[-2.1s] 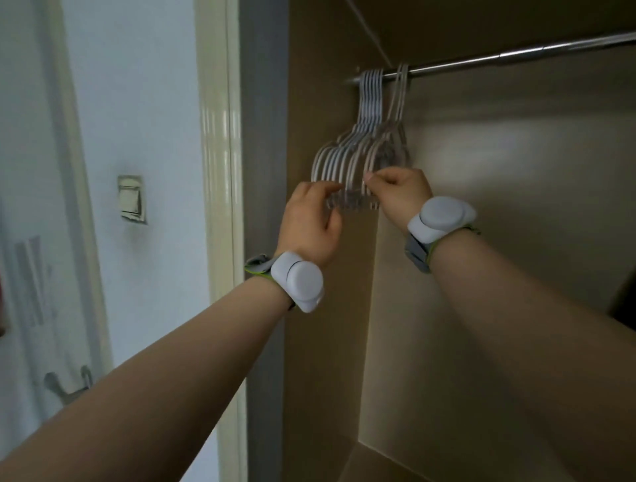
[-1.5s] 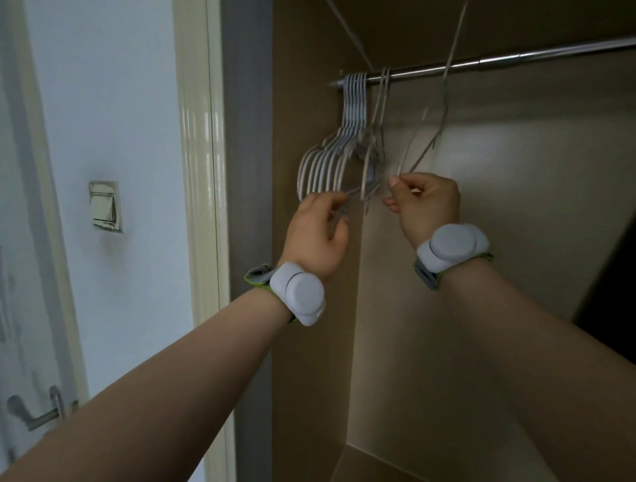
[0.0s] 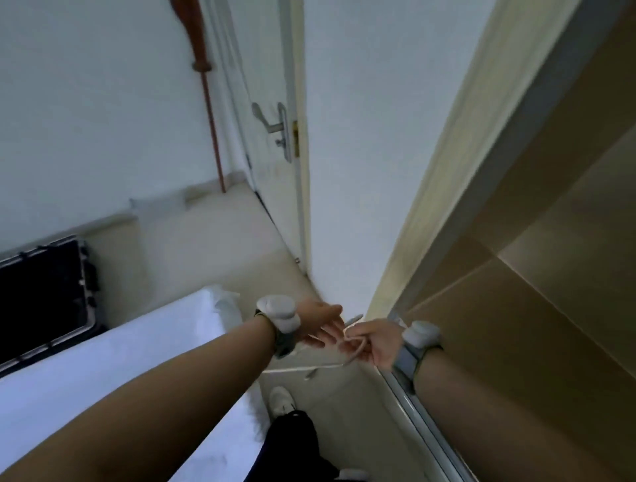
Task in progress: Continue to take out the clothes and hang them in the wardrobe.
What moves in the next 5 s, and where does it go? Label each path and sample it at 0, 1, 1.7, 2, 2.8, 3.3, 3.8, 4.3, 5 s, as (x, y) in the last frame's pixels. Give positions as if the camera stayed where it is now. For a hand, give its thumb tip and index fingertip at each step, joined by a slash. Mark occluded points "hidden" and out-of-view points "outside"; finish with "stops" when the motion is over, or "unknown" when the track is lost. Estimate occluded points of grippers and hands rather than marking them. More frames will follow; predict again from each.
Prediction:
beige wire hanger: (323, 364) (130, 176) (77, 141) (12, 132) outside outside (4, 287) (8, 304) (2, 291)
black top with white-trimmed collar: (30, 333) (30, 333) (30, 333) (30, 333) (30, 333) (30, 333) (30, 333) (35, 328) (10, 315)
left hand: (346, 310)/(348, 332) (125, 163)/(147, 163) (55, 160)/(70, 157) outside/(4, 174) outside (4, 296)/(14, 312) (39, 310)/(14, 329) (48, 322)/(25, 334) outside
right hand: (351, 337)/(349, 341) (160, 175)/(161, 181) (72, 135)/(83, 140) (4, 128)/(31, 135) outside outside (7, 283)/(11, 288) (15, 302)/(17, 305) outside

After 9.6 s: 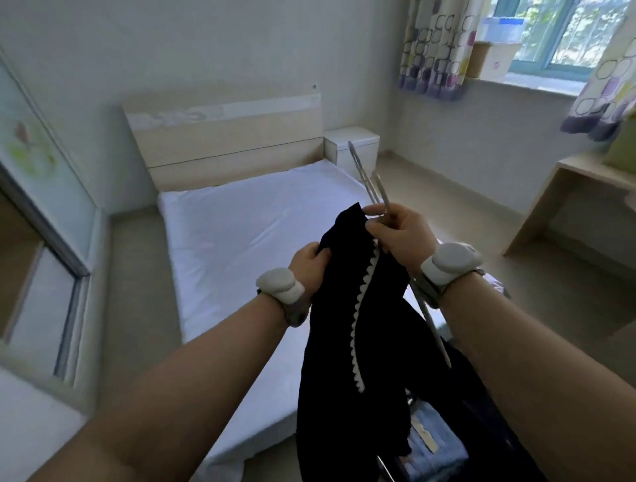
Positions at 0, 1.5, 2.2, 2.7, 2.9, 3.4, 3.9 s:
beige wire hanger: (396, 244) (34, 188) (56, 162) (27, 152) (23, 156) (20, 131) outside
black top with white-trimmed collar: (353, 343) (7, 309) (6, 255) outside outside outside outside
left hand: (338, 247)/(338, 261) outside outside outside outside outside outside
right hand: (373, 226)/(370, 217) (34, 206)/(25, 204) (44, 139)/(40, 153) (24, 133)/(18, 142) (14, 139)/(13, 149) (6, 121)/(0, 124) outside

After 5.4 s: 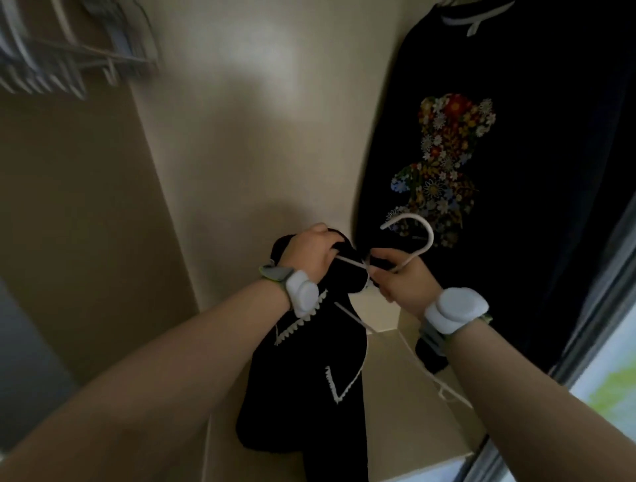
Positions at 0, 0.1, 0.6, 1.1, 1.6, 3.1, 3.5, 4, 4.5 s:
beige wire hanger: (380, 290) (377, 285) (348, 272) (348, 251) (345, 262) (344, 211) (319, 209) (306, 209) (322, 233)
black top with white-trimmed collar: (310, 358) (305, 351) (293, 338) (299, 316) (281, 329) (300, 330) (303, 326) (321, 325) (343, 331)
left hand: (339, 244)/(343, 245) (331, 241)/(339, 234) (309, 219)/(317, 204) (242, 209)/(243, 206) (279, 197)/(272, 205) (333, 200)/(317, 206) (304, 202)/(295, 210) (297, 206)/(277, 213) (316, 226)/(289, 223)
right hand: (371, 265)/(366, 253) (367, 262)/(361, 252) (342, 242)/(330, 242) (351, 227)/(339, 222) (341, 234)/(329, 238) (353, 296)/(360, 302) (379, 302)/(377, 301) (429, 259)/(420, 256) (447, 228)/(440, 228)

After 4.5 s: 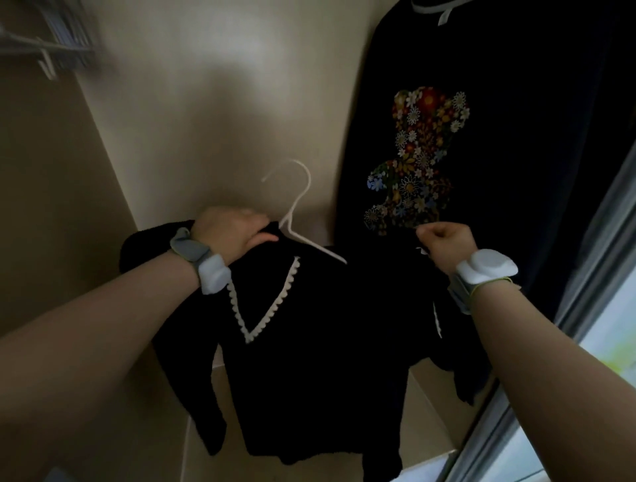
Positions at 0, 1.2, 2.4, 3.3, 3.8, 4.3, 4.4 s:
beige wire hanger: (288, 238) (261, 203) (280, 168) (302, 163) (327, 64) outside outside
black top with white-trimmed collar: (313, 343) (285, 329) (311, 310) (322, 308) (346, 235) (420, 143) (429, 131)
left hand: (280, 232)/(254, 228) (260, 205)/(245, 207) (227, 186)/(230, 174) (259, 166)/(259, 171) (290, 92)/(287, 63) outside outside
right hand: (421, 229)/(414, 230) (294, 212)/(300, 217) (390, 189)/(394, 196) (395, 192)/(394, 198) (433, 100)/(435, 104) outside outside

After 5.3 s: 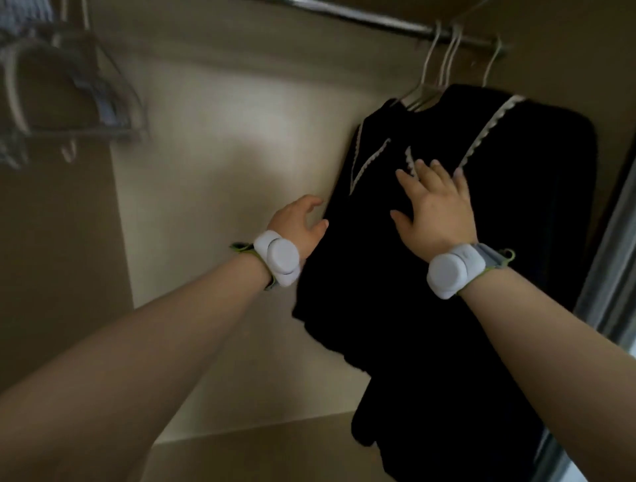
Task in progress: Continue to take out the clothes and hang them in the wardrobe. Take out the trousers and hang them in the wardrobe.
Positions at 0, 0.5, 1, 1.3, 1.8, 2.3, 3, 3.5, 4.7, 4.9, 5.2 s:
left hand: (327, 216)/(322, 196) (211, 445)/(204, 415) outside unknown
right hand: (397, 204)/(403, 161) (256, 425)/(261, 378) outside outside unknown

